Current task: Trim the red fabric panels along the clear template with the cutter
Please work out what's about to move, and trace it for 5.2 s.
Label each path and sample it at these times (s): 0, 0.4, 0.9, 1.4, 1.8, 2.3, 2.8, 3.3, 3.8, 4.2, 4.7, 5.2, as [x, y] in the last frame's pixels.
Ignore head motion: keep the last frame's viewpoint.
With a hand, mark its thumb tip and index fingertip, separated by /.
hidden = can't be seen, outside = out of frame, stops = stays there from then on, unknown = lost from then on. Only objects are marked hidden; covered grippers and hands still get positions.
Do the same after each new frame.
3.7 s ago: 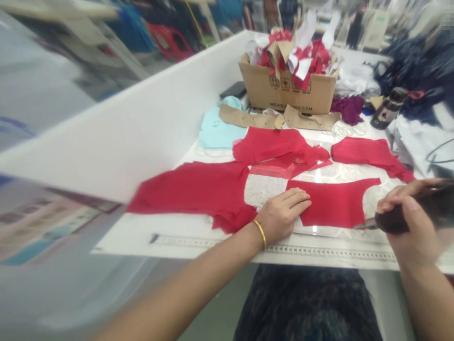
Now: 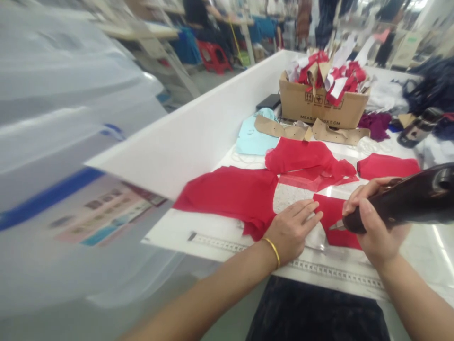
black handheld electric cutter: [403, 201] [402, 200] [408, 172] [406, 157] [404, 157] [431, 165] outside outside outside outside outside outside
left hand: [302, 224]/[322, 214] [302, 224]/[320, 216] [305, 228]/[327, 221] [303, 228]/[325, 217] [303, 228]/[325, 218] [301, 228]/[323, 218] [357, 240]/[372, 229] [364, 238]/[378, 231] [367, 237]/[382, 231] [368, 238]/[381, 233] [368, 242]/[384, 233] [365, 240]/[383, 234]
right hand: [353, 198]/[367, 186] [351, 197]/[364, 184] [363, 172]/[378, 165] [358, 160]/[373, 158] [358, 159]/[369, 161] [381, 164]/[389, 169] [410, 166]/[417, 174] [404, 168]/[417, 171] [422, 166]/[436, 169] [422, 167]/[443, 165] [441, 164]/outside [433, 165]/outside

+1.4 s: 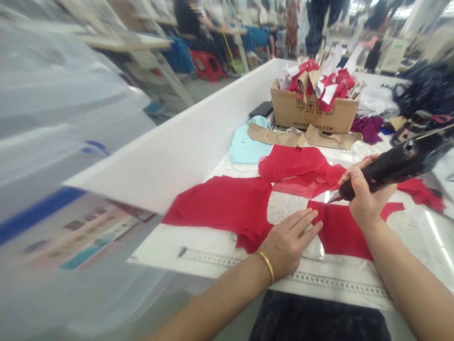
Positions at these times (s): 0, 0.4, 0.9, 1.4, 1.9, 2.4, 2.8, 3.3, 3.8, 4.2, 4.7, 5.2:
black handheld electric cutter: [394, 164] [392, 164] [419, 171] [453, 174] [449, 174] outside outside outside outside outside outside outside
red fabric panel: [340, 230] [340, 230] [340, 230] [340, 230] [340, 230] [340, 230] [340, 230] [340, 230] [340, 230] [340, 230] [340, 230] [354, 231]
left hand: [299, 237]/[321, 225] [298, 237]/[321, 225] [296, 237]/[319, 225] [354, 247]/[368, 235] [362, 244]/[375, 236] [364, 242]/[379, 235] [365, 243]/[378, 238] [365, 248]/[381, 237] [362, 246]/[380, 239] [364, 246]/[380, 239] [359, 223]/[369, 218] [331, 210]/[322, 212]
right hand: [350, 167]/[363, 164] [349, 166]/[360, 168] [372, 170]/[380, 175] [401, 171]/[408, 178] [396, 172]/[408, 175] [413, 170]/[426, 172] [413, 170]/[433, 167] [431, 167]/[453, 164] [424, 167]/[449, 161] [434, 165]/outside [438, 165]/outside [430, 163]/outside

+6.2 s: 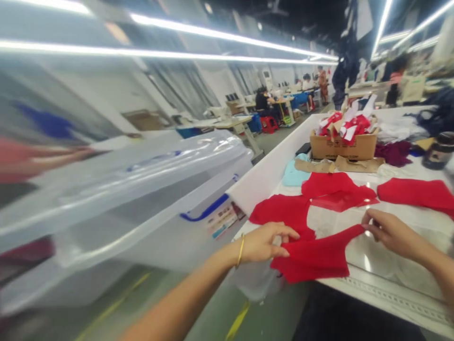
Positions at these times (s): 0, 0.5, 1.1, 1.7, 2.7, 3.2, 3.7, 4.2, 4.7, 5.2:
red fabric panel: [316, 258] [283, 216] [291, 212] stops
red fabric panel: [415, 193] [415, 193] [415, 193] [419, 190] [395, 233] [390, 231] [382, 233] [384, 229] [373, 228] [375, 234]
left hand: [290, 248]/[298, 238] [252, 208]/[257, 213] [285, 209]/[294, 204] [377, 194]/[382, 196] [343, 244]/[356, 237] [367, 266]/[382, 254] [338, 251]/[349, 249] [382, 262]/[382, 235] [405, 276]/[404, 252] [357, 208]/[358, 208]
right hand: [363, 221]/[366, 228] [326, 229]/[324, 235] [387, 216]/[383, 215] [396, 212]/[391, 210] [401, 211]/[396, 209] [393, 213]/[392, 200] [389, 219]/[388, 206] [402, 208]/[398, 204] [396, 215]/[383, 209] [396, 212]/[386, 209]

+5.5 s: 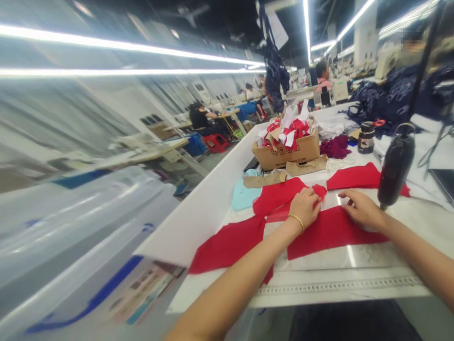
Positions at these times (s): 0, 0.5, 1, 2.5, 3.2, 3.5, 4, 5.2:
black handheld electric cutter: [396, 168] [396, 168] [396, 168] [396, 168] [387, 169] [420, 175] [423, 176] [364, 159]
red fabric panel: [332, 231] [332, 231] [332, 231] [328, 229] [320, 231] stops
sheer red mesh piece: [285, 210] [316, 208] [318, 211] [328, 226] [319, 229] stops
left hand: [317, 203]/[318, 206] [319, 208]/[319, 206] [288, 215]/[291, 218] [285, 240]/[305, 228] [389, 295]/[384, 248] [389, 297]/[386, 251] [390, 297]/[386, 252] [355, 255]/[349, 223]
right hand: [343, 203]/[335, 197] [330, 206]/[328, 213] [359, 219]/[360, 226] [392, 222]/[386, 222] [363, 185]/[374, 181] [386, 188]/[392, 181] [388, 189]/[400, 181] [343, 168]/[353, 161]

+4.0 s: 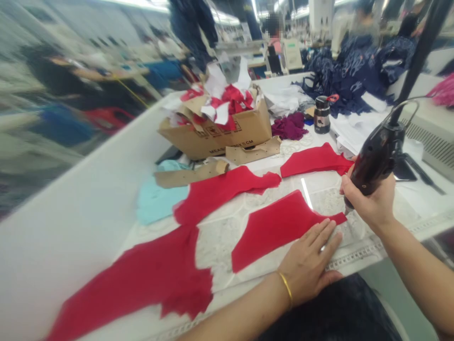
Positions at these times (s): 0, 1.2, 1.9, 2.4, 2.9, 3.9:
black handheld electric cutter: [375, 159] [317, 141] [316, 143] [322, 143] [261, 195] [216, 209]
left hand: [344, 278]/[341, 235] [312, 245]/[306, 213] [312, 249]/[305, 215] [317, 267]/[304, 224] [311, 274]/[289, 234] [307, 268]/[297, 233]
right hand: [340, 175]/[353, 165] [292, 153]/[304, 144] [289, 155]/[302, 148] [291, 155]/[301, 148] [228, 208]/[238, 189] [185, 232]/[196, 215]

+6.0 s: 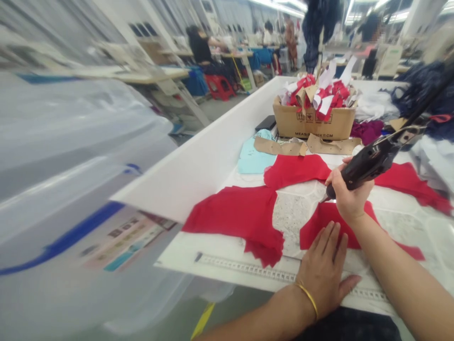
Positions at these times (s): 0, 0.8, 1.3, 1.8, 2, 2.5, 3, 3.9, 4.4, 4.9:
black handheld electric cutter: [367, 164] [366, 176] [356, 181] [392, 165] [390, 164] [385, 165] [405, 165] [405, 187] [404, 205] [381, 214]
left hand: [358, 276]/[346, 236] [360, 272]/[343, 234] [359, 271]/[344, 234] [365, 262]/[354, 223] [362, 255]/[352, 221] [363, 259]/[350, 225] [364, 257]/[352, 223] [355, 239]/[349, 226] [337, 213]/[342, 213] unknown
right hand: [330, 168]/[341, 164] [325, 181]/[337, 171] [316, 188]/[326, 185] [355, 167]/[367, 160] [354, 166]/[366, 158] [349, 167]/[359, 163] [366, 166]/[375, 163] unknown

